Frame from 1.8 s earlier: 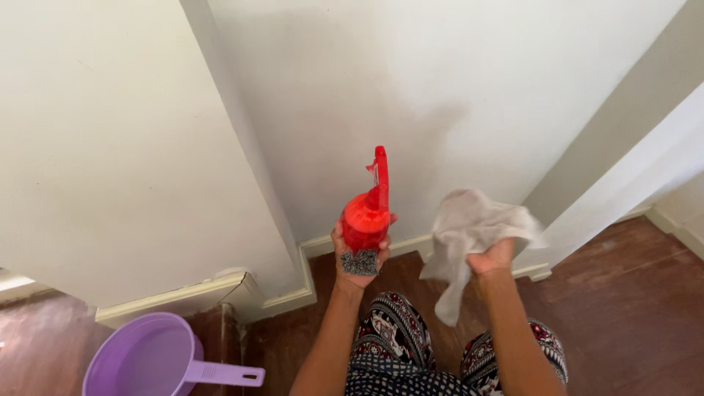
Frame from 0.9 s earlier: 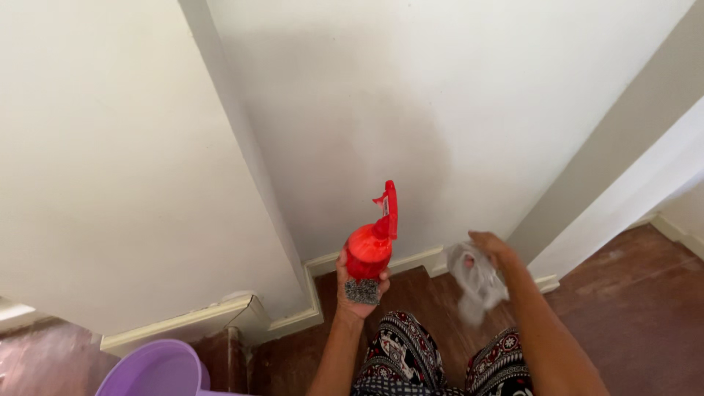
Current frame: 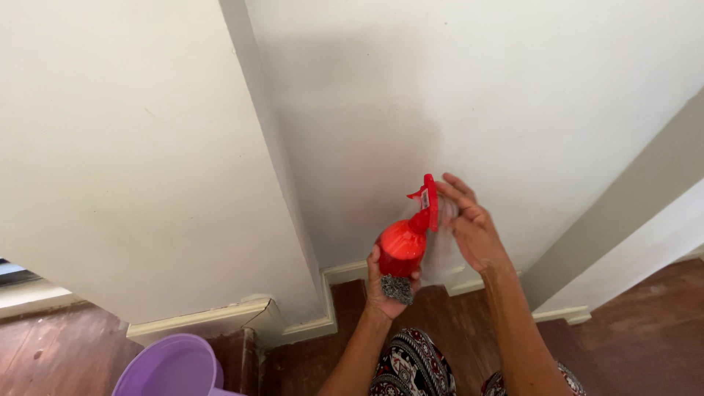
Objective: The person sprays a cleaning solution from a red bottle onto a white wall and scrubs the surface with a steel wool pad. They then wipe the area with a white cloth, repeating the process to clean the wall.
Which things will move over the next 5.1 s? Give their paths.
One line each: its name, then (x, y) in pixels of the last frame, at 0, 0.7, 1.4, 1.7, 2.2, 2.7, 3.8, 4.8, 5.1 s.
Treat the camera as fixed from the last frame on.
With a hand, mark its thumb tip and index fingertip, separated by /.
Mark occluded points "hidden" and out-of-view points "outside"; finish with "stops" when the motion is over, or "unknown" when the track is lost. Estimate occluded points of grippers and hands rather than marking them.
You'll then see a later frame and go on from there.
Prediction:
red spray bottle: (405, 239) (428, 232) (435, 230) (440, 223) (474, 231) (478, 230) (504, 223) (502, 222) (490, 220)
steel wool pad: (397, 289) (422, 284) (359, 265) (376, 256) (435, 110) (414, 98) outside outside (493, 100)
white cloth: (444, 236) (404, 226) (404, 223) (416, 211) (456, 213) (460, 213) (489, 205) (489, 205) (477, 203)
left hand: (372, 245)/(405, 240) (397, 240)/(436, 240) (357, 252)/(367, 255) (366, 242)/(370, 236) (423, 120)/(428, 110) (415, 120)/(419, 109) (406, 15)/outside (417, 9)/outside (487, 105)/(489, 98)
right hand: (444, 230)/(441, 189) (418, 193)/(422, 196) (419, 191)/(419, 197) (436, 184)/(428, 180) (475, 185)/(463, 185) (481, 183)/(469, 181) (514, 177)/(501, 176) (517, 177)/(502, 176) (505, 176)/(492, 175)

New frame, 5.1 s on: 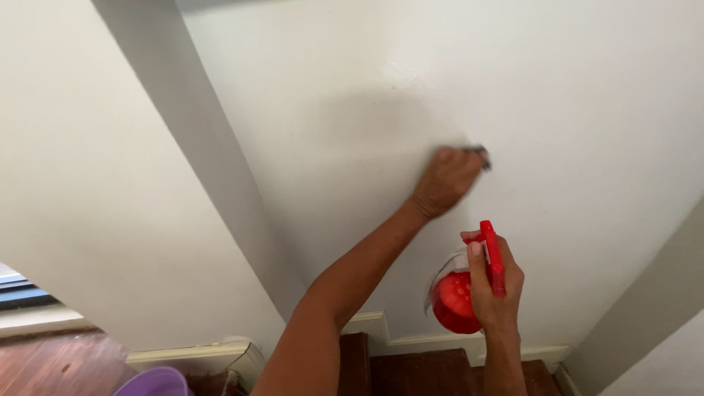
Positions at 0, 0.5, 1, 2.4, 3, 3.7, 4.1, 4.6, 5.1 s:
red spray bottle: (461, 289) (460, 263) (474, 232) (461, 248) (461, 254) (448, 267) (414, 267) (376, 259) (364, 260)
steel wool pad: (479, 157) (333, 59) (283, 62) (433, 105) (434, 197) (405, 217) (360, 149) (351, 280) (311, 231)
white cloth: (448, 268) (444, 236) (446, 210) (440, 222) (437, 231) (424, 240) (391, 245) (350, 242) (341, 244)
left hand: (472, 163)/(474, 156) (361, 87)/(360, 83) (302, 76)/(297, 63) (421, 129)/(428, 112) (427, 190)/(436, 182) (394, 211)/(404, 207) (350, 166)/(358, 150) (351, 286)/(353, 276) (313, 239)/(312, 228)
right hand: (477, 242)/(469, 239) (477, 202)/(465, 201) (475, 147)/(467, 171) (465, 174)/(457, 183) (460, 183)/(449, 189) (441, 194)/(430, 199) (409, 199)/(401, 201) (359, 193)/(362, 205) (351, 196)/(357, 212)

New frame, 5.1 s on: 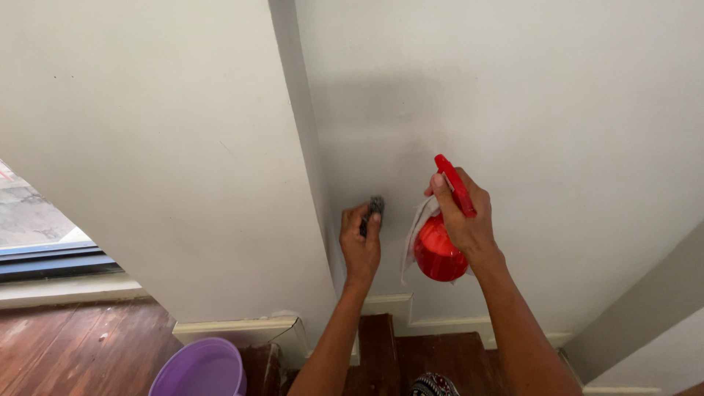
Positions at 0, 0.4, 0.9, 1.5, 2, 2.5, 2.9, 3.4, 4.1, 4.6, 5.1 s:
red spray bottle: (442, 233) (459, 246) (484, 268) (485, 269) (501, 265) (517, 262) (526, 256) (580, 263) (586, 265) (577, 264) (581, 271)
steel wool pad: (374, 209) (367, 65) (411, 113) (376, 53) (379, 77) (406, 81) (472, 194) (538, 183) (486, 136) (440, 94) (393, 192)
white cloth: (420, 219) (439, 232) (464, 251) (461, 255) (479, 249) (494, 246) (505, 238) (561, 244) (570, 246) (561, 245) (563, 253)
left hand: (376, 216)/(374, 207) (366, 88)/(363, 69) (405, 130)/(413, 116) (374, 90)/(377, 71) (364, 98)/(373, 95) (398, 103)/(405, 98) (466, 192)/(477, 187) (530, 187)/(538, 177) (559, 205)/(571, 198) (463, 119)/(473, 103) (396, 194)/(402, 183)
right hand: (438, 174)/(433, 190) (465, 187)/(452, 193) (491, 213)/(477, 212) (485, 214)/(469, 210) (505, 207)/(486, 209) (523, 205)/(504, 207) (537, 199)/(517, 202) (595, 207)/(576, 215) (610, 216)/(585, 219) (594, 213)/(570, 219) (593, 216)/(572, 224)

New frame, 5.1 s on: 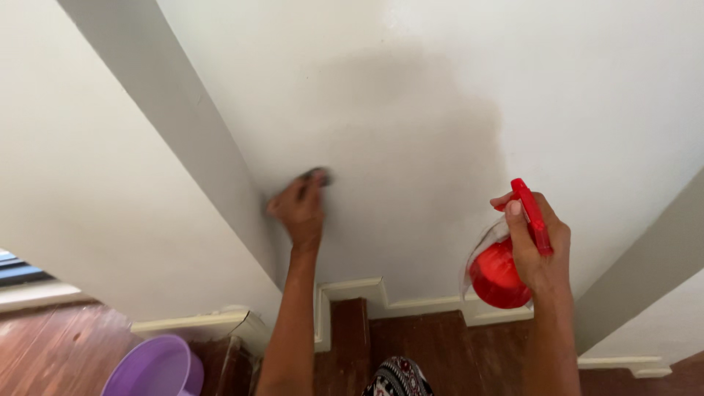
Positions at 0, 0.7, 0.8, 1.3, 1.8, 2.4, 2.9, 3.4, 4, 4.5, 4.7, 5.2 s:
red spray bottle: (504, 260) (467, 259) (464, 262) (468, 258) (449, 266) (441, 318) (411, 303) (424, 302) (442, 305) (441, 302) (435, 294) (434, 297)
steel wool pad: (318, 178) (310, 83) (324, 71) (372, 142) (377, 216) (378, 241) (296, 162) (390, 244) (386, 227) (386, 228) (359, 165) (361, 176)
white cloth: (486, 240) (449, 241) (444, 243) (447, 242) (425, 255) (419, 309) (393, 305) (405, 295) (423, 298) (420, 297) (415, 285) (416, 290)
left hand: (324, 180)/(327, 167) (313, 112)/(316, 94) (338, 114)/(342, 97) (362, 168)/(364, 158) (373, 226)/(378, 222) (375, 243)/(380, 236) (301, 175)/(298, 162) (386, 246)/(392, 236) (379, 230)/(384, 222) (378, 230)/(384, 221) (364, 194)/(366, 184) (365, 202)/(367, 194)
right hand: (514, 196)/(500, 205) (472, 201)/(464, 206) (466, 203)/(458, 207) (466, 202)/(461, 207) (436, 219)/(432, 224) (427, 272)/(425, 271) (388, 259)/(401, 265) (411, 263)/(413, 265) (429, 264)/(430, 261) (429, 264)/(429, 262) (427, 260)/(426, 259) (423, 262)/(424, 260)

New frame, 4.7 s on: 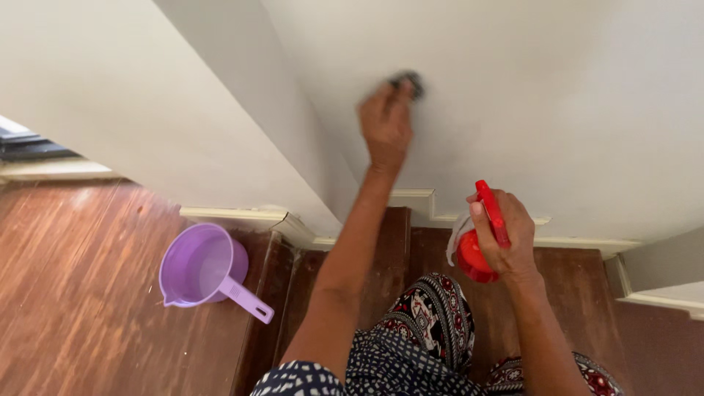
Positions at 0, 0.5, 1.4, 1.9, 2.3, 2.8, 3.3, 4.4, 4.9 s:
steel wool pad: (408, 85) (409, 99) (403, 138) (398, 168) (414, 170) (406, 164) (410, 156) (431, 180) (475, 168)
left hand: (411, 121)/(414, 109) (411, 131)/(414, 122) (401, 157)/(401, 148) (401, 169)/(403, 162) (420, 175)/(424, 167) (413, 172)/(414, 164) (414, 160)/(412, 149) (431, 185)/(437, 179) (468, 182)/(475, 173)
right hand: (476, 207)/(475, 205) (471, 208)/(472, 206) (474, 213)/(472, 204) (474, 217)/(474, 205) (480, 217)/(480, 205) (473, 215)/(474, 203) (469, 214)/(469, 202) (462, 218)/(464, 207) (468, 217)/(466, 208)

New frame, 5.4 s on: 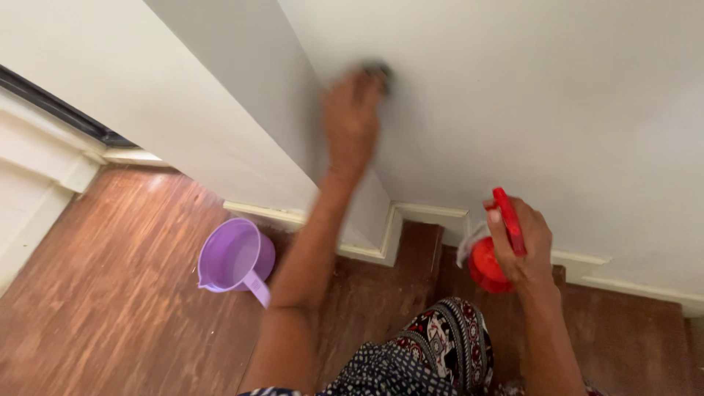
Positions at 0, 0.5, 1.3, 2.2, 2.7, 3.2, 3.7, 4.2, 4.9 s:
red spray bottle: (492, 255) (481, 246) (411, 269) (323, 254) (354, 295) (562, 351) (531, 328) (432, 275) (435, 262)
steel wool pad: (376, 77) hidden hidden (348, 253) (354, 275) (207, 50) outside outside outside
white cloth: (468, 242) (461, 238) (387, 256) (318, 222) (363, 244) (205, 69) (343, 183) outside outside
left hand: (374, 102)/(380, 87) (378, 197)/(375, 195) (328, 206)/(330, 197) (335, 240)/(352, 231) (364, 236)/(368, 216) outside (362, 201)/(358, 194) outside outside
right hand: (492, 211)/(491, 203) (470, 203)/(471, 197) (392, 215)/(391, 212) (332, 208)/(342, 198) (355, 257)/(355, 240) (571, 305)/(554, 280) (550, 288)/(538, 270) (463, 228)/(455, 219) (470, 201)/(467, 189)

